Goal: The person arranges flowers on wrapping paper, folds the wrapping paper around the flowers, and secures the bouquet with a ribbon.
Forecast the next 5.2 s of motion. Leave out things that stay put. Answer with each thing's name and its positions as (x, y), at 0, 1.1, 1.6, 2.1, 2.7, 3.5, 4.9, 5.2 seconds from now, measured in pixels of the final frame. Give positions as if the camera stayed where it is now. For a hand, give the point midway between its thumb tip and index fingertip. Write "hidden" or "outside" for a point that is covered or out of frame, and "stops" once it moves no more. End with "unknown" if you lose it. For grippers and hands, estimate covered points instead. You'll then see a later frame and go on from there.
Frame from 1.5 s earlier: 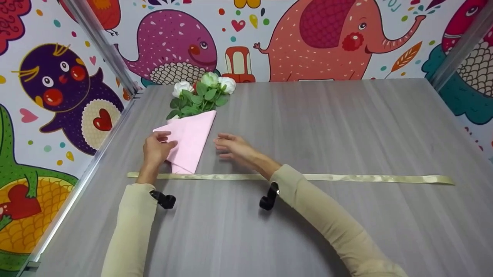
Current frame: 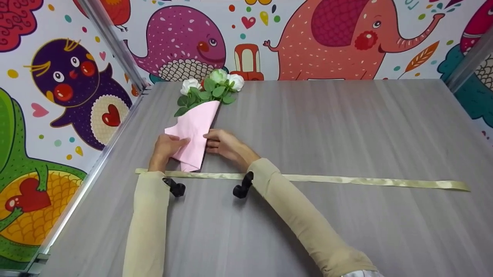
rose bouquet wrapped in pink paper: (200, 118) (203, 116) (204, 116) (206, 116) (210, 116) (246, 91) (308, 120) (308, 133)
left hand: (182, 144) (182, 136) (186, 137) (191, 136) (204, 136) (236, 121) (294, 148) (295, 158)
right hand: (203, 138) (197, 139) (203, 140) (208, 141) (215, 139) (253, 118) (312, 144) (312, 156)

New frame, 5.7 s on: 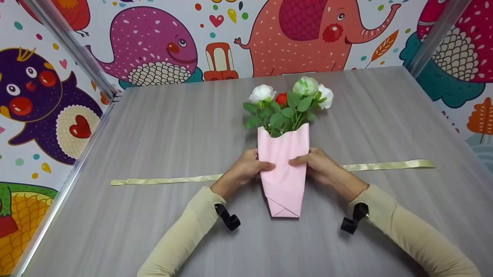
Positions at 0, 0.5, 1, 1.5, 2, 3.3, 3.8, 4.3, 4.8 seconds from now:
left hand: (275, 166) (267, 158) (258, 156) (264, 157) (257, 157) (230, 173) (237, 177) (233, 167) (237, 157)
right hand: (288, 163) (290, 165) (298, 159) (299, 160) (303, 158) (353, 171) (356, 175) (351, 164) (349, 158)

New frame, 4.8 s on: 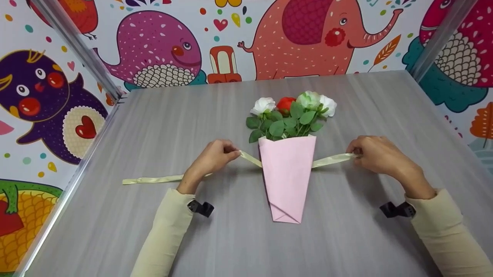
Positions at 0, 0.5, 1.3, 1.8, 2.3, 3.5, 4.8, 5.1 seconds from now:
pale gold satin ribbon: (277, 167) (278, 168) (264, 157) (266, 156) (275, 151) (275, 153) (275, 154) (277, 157)
left hand: (239, 159) (239, 159) (262, 150) (269, 151) (275, 152) (272, 154) stops
right hand: (351, 161) (352, 155) (311, 140) (292, 149) (282, 152) (277, 153) (282, 159) (280, 162)

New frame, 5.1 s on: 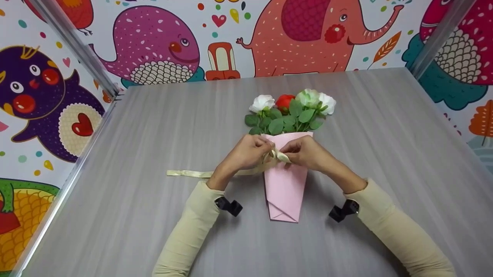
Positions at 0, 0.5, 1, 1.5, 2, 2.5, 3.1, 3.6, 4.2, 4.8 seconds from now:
rose bouquet wrapped in pink paper: (287, 148) (287, 148) (287, 148) (287, 148) (287, 148) (287, 148) (297, 146) (301, 143) stops
pale gold satin ribbon: (276, 155) (276, 154) (279, 148) (282, 146) (283, 150) (286, 150) (287, 159) (281, 162) stops
left hand: (272, 155) (275, 152) (270, 151) (269, 148) (270, 150) (265, 153) (236, 163) (215, 165) (211, 165) (216, 164)
right hand: (279, 160) (280, 159) (289, 149) (297, 145) (308, 155) (314, 152) (346, 164) (353, 172) (353, 173) (347, 172)

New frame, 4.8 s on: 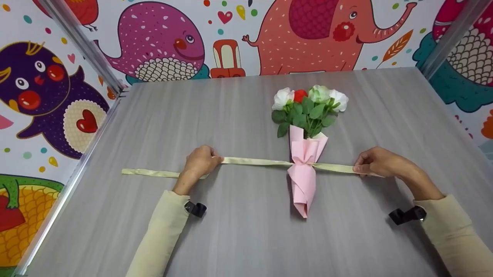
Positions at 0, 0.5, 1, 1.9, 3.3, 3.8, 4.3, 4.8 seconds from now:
left hand: (220, 164) (239, 161) (255, 158) (246, 161) (275, 167) (284, 164) stops
right hand: (353, 175) (346, 177) (337, 180) (330, 183) (334, 182) (332, 171) (323, 150) (301, 143)

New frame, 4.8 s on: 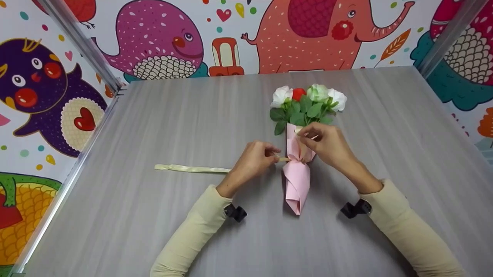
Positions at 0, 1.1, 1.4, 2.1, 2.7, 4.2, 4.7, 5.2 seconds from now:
pale gold satin ribbon: (285, 159) (284, 154) (283, 156) (283, 149) (284, 151) stops
left hand: (279, 160) (277, 161) (277, 160) (275, 153) (285, 148) (287, 161) (292, 172) (301, 175)
right hand: (300, 141) (289, 152) (284, 159) (288, 159) (291, 159) (293, 151) stops

